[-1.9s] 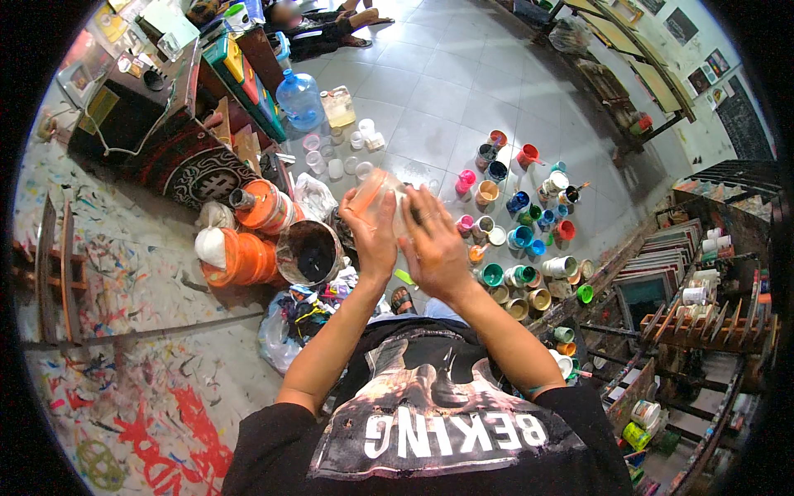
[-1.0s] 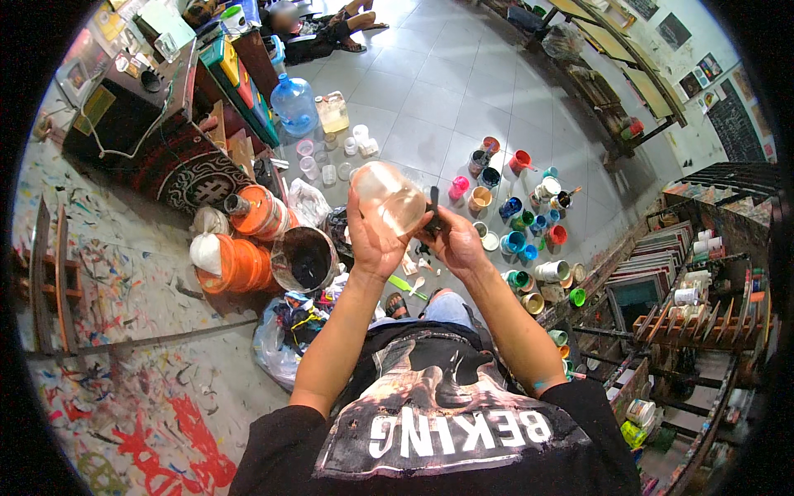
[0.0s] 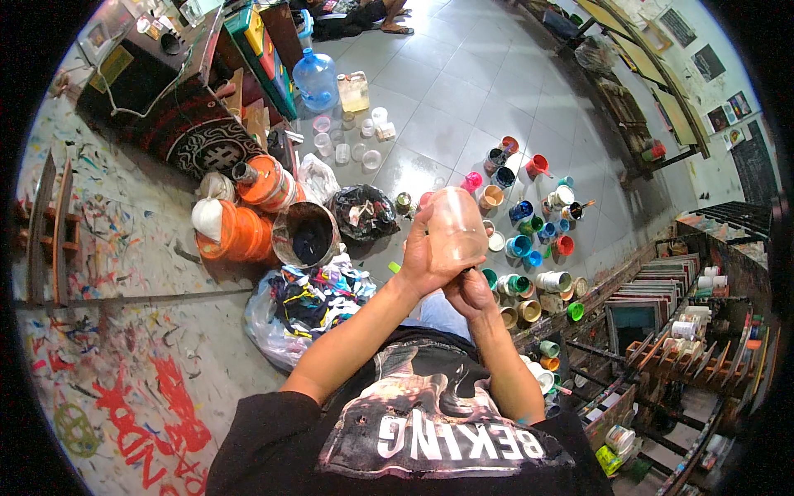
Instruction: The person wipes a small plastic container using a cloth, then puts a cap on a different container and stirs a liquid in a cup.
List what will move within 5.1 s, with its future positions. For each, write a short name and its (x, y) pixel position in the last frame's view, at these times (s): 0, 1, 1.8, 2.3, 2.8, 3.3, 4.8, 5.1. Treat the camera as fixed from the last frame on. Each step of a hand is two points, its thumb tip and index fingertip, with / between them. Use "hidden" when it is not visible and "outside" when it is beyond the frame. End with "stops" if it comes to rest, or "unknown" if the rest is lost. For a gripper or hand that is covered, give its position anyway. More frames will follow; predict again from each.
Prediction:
clear plastic jar: (455, 229) (458, 247) (441, 198) (403, 204) (365, 181) (346, 164) (360, 163) (360, 163)
small black cloth: hidden (468, 289) (475, 242) (509, 215) (510, 334) (464, 409) hidden hidden
left hand: (427, 203)/(466, 198) (456, 213)/(481, 212) (462, 162)/(483, 159) (424, 172)/(431, 173) (387, 175)/(370, 152) (364, 159)/(350, 141) (426, 220)/(427, 232) (429, 205)/(434, 212)
right hand: (464, 250)/(448, 233) (465, 268)/(455, 256) (474, 228)/(460, 222) (509, 215)/(498, 208) (504, 334)/(502, 339) (465, 410)/(464, 414) (454, 233)/(454, 231) (485, 265)/(482, 266)

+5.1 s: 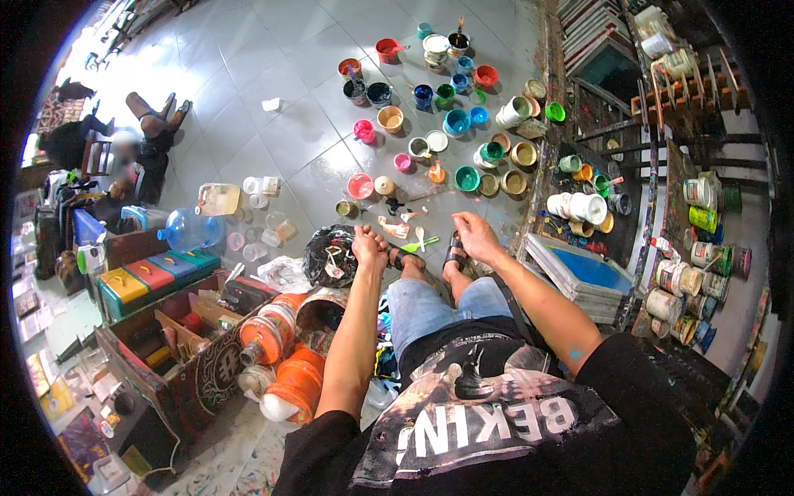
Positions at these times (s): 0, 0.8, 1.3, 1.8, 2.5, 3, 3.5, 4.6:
small black cloth: hidden (470, 228) (446, 236) hidden hidden hidden hidden hidden
left hand: (359, 226)/(368, 225) (452, 207)/(471, 218) (441, 217)/(461, 222) (338, 235)/(337, 252) (356, 263)/(350, 273) (341, 253)/(341, 254) (388, 230)/(378, 224) (431, 191)/(418, 170)
right hand: (451, 221)/(450, 219) (466, 230)/(466, 228) (451, 240)/(456, 237) (508, 291)/(507, 300) (520, 333)/(520, 338) (576, 290)/(580, 292) (588, 296)/(589, 299) (680, 274)/(685, 319)

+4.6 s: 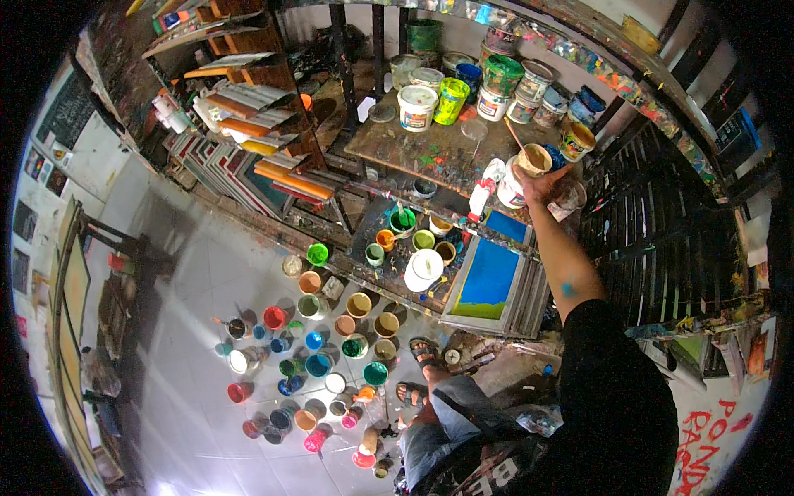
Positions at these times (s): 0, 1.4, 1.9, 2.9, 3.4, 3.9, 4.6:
cream paint cup with stirring stick: (533, 161) (442, 125) (418, 139) stops
green paint tub: (501, 74) (501, 74) (501, 74) (510, 73) (468, 152) (349, 383) (349, 374)
left hand: (379, 443)/(359, 440) (356, 372)/(332, 372) (351, 382)/(326, 384) (384, 489)/(348, 489) (418, 491)/outside outside outside
right hand: (517, 166)/(572, 165) (425, 139)/(475, 122) (424, 160)/(462, 133) (519, 87)/(523, 80) (503, 161)/(497, 164) (368, 374)/(379, 373) (359, 375)/(371, 368)

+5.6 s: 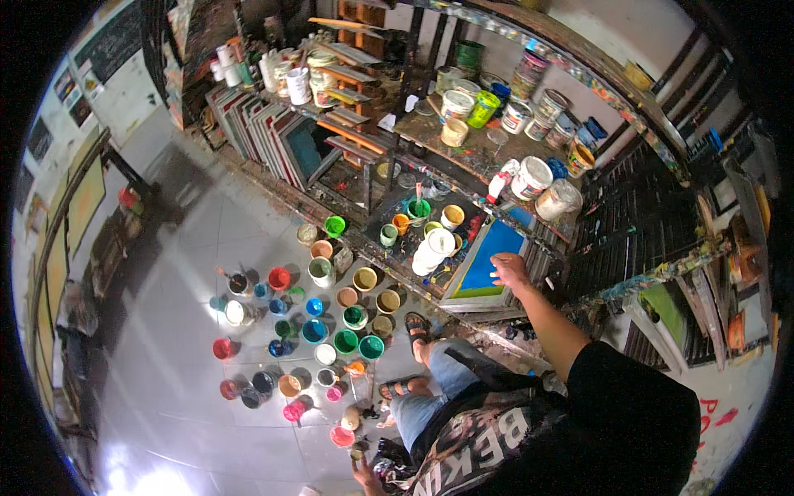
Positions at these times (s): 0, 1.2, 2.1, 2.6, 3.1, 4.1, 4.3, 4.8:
white lidded paint tub: (515, 118) (515, 118) (518, 124) (530, 124) (485, 165) (345, 400) (330, 408) (326, 417)
left hand: (359, 455)/(349, 458) (361, 378)/(347, 382) (365, 373)/(351, 377) (374, 490)/(355, 485) (412, 495)/outside (525, 456)/(526, 461) (537, 448)/(537, 450) (552, 441)/(555, 443)
right hand: (488, 259)/(491, 259) (528, 138)/(524, 145) (525, 124)/(521, 129) (539, 137)/(542, 134) (513, 169)/(503, 173) (353, 394)/(363, 392) (334, 403)/(342, 400) (332, 412)/(339, 409)

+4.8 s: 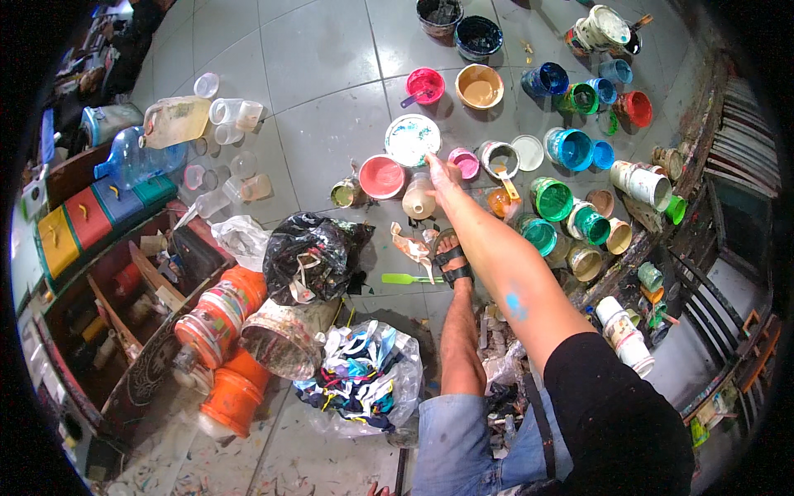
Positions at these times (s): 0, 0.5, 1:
left hand: (384, 491)/(374, 482) (374, 480)/(365, 467) (324, 320)/(317, 298)
right hand: (424, 155)/(429, 166) (473, 226)/(484, 219) (642, 362)/(639, 358)

